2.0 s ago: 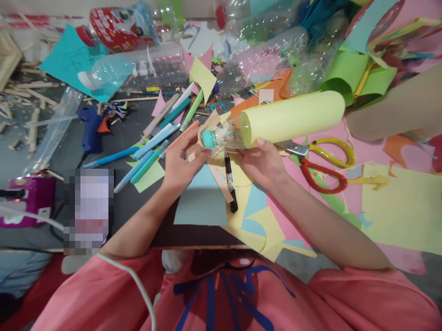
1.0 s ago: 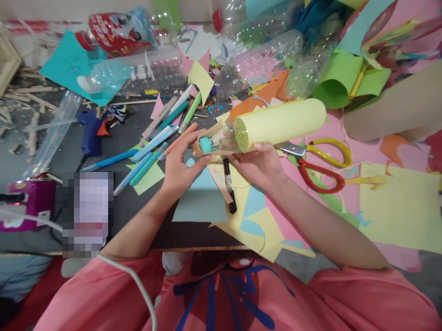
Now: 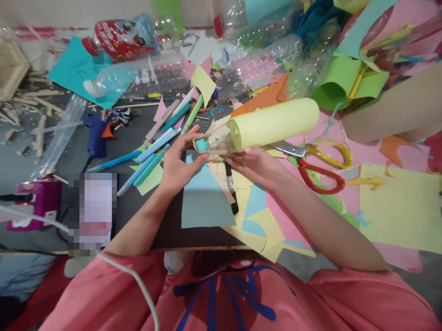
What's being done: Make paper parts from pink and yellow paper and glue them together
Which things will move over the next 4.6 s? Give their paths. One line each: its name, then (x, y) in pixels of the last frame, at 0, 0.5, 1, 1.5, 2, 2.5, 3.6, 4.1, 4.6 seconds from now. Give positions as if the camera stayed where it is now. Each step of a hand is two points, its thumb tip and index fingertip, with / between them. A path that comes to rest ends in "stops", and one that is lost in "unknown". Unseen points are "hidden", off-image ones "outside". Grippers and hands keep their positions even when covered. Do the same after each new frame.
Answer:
clear bottle wrapped in yellow paper: (257, 128) (257, 135) (266, 144) (266, 144) (266, 144) (265, 146) stops
wide pale pink paper strip: (194, 143) (201, 145) (208, 149) (209, 149) (207, 149) (207, 152) stops
left hand: (209, 156)/(204, 137) (212, 160)/(208, 142) (218, 166)/(213, 149) (219, 165)/(214, 148) (219, 169)/(215, 147) (218, 165)/(218, 146) (218, 168)/(219, 149) (220, 168)/(219, 149) (222, 167)/(219, 149)
right hand: (238, 150)/(233, 150) (225, 152)/(223, 132) (223, 162)/(219, 143) (222, 163)/(222, 145) (223, 165)/(225, 144) (223, 168)/(225, 145) (225, 170)/(220, 138) (224, 168)/(223, 150) (225, 164)/(216, 142)

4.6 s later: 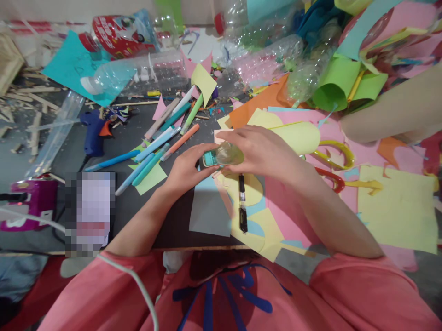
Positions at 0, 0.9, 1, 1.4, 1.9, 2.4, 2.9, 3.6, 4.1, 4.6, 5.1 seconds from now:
wide pale pink paper strip: (205, 153) (205, 148) (206, 146) (207, 146) (207, 145) (204, 145) (201, 147) (201, 145) (200, 141) (201, 140) (196, 142)
left hand: (221, 167)/(219, 148) (205, 149)/(201, 149) (205, 151)/(202, 146) (214, 159)/(211, 144) (210, 150)/(209, 140) (210, 149)/(206, 141) (206, 152)/(200, 149) (204, 147)/(200, 150) (201, 145)/(202, 142) (204, 144)/(203, 135) (201, 141)/(204, 130)
right hand: (225, 164)/(216, 141) (223, 158)/(224, 143) (224, 157)/(225, 141) (223, 158)/(228, 141) (221, 158)/(226, 140) (221, 156)/(222, 142) (217, 158)/(217, 144) (220, 157)/(215, 145) (218, 155)/(219, 139) (218, 153)/(219, 138) (216, 157)/(219, 139)

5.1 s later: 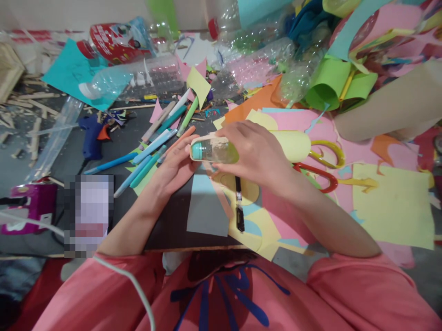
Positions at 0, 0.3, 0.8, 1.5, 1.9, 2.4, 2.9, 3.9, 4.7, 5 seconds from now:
clear bottle wrapped in yellow paper: (252, 147) (251, 148) (251, 148) (254, 149) (254, 149) (254, 151) (250, 157) (254, 151) stops
left hand: (196, 143)/(200, 132) (195, 143)/(199, 136) (194, 141)/(198, 145) (197, 144)/(196, 143) (198, 143)/(198, 143) (198, 143)/(192, 148) (194, 152)/(186, 150) (200, 146)/(190, 151) stops
right hand: (212, 158)/(214, 140) (209, 161)/(213, 142) (207, 161)/(215, 142) (214, 151)/(217, 137) (218, 150)/(217, 139) (216, 153)/(215, 143) (217, 160)/(210, 147) (212, 154)/(215, 140) stops

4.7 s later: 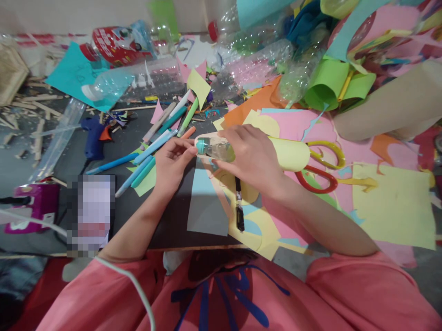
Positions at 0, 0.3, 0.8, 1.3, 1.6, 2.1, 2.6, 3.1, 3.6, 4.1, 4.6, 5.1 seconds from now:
clear bottle wrapped in yellow paper: (253, 150) (253, 150) (253, 150) (253, 149) (254, 151) (282, 132) (291, 117) (288, 118) (292, 112) stops
wide pale pink paper strip: (195, 141) (195, 141) (195, 140) (196, 140) (195, 143) (198, 148) (199, 142) (194, 135) (220, 157) (221, 168) (216, 162) (219, 168)
black pen: (239, 200) (239, 200) (239, 200) (239, 200) (239, 200) (239, 200) (239, 200) (239, 200) (251, 173) (267, 149) (275, 150) (277, 163)
left hand: (201, 146)/(192, 152) (199, 148)/(192, 153) (199, 149)/(192, 154) (202, 152)/(195, 155) (200, 151)/(190, 152) (196, 146)/(188, 154) (197, 148)/(195, 148) (190, 149)/(191, 136) (216, 172)/(221, 155) (218, 177)/(220, 161) (219, 174)/(215, 152) (215, 172)/(216, 152)
right hand: (213, 154)/(216, 139) (211, 153)/(217, 140) (212, 156)/(217, 140) (211, 154)/(218, 138) (212, 156)/(216, 141) (232, 148)/(229, 125) (250, 126)/(237, 131) (242, 132)/(234, 132) (247, 160)/(235, 161) (267, 124)/(238, 141) (258, 131)/(243, 149) (261, 144)/(241, 151)

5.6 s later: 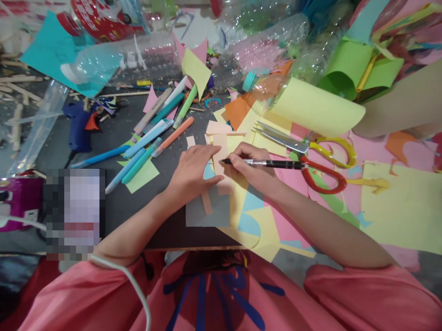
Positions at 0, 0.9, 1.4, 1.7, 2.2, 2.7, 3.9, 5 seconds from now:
black pen: (262, 163) (256, 165) (257, 160) (263, 157) (260, 163) (258, 161) (271, 150) (256, 163)
right hand: (225, 154)/(235, 166) (223, 162)/(229, 170) (224, 162)/(229, 170) (229, 158)/(233, 167) (224, 158)/(231, 168) (226, 158)/(233, 166) (235, 149)/(250, 161) (222, 163)/(232, 173)

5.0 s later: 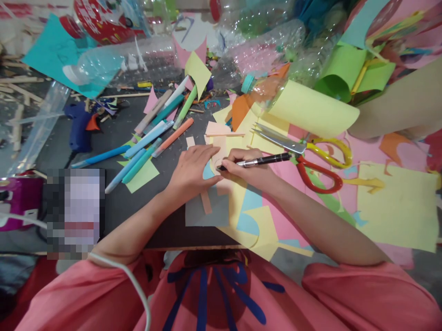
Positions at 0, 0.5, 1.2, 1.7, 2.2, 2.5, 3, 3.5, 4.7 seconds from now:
black pen: (254, 163) (258, 158) (258, 159) (260, 156) (262, 154) (264, 154) (265, 153) (265, 153) (257, 167)
right hand: (221, 163)/(231, 172) (222, 162)/(235, 172) (223, 162)/(235, 173) (226, 161)/(238, 171) (230, 159)/(246, 168) (232, 159)/(247, 168) (233, 156)/(249, 165) (233, 156)/(249, 165) (226, 165)/(232, 172)

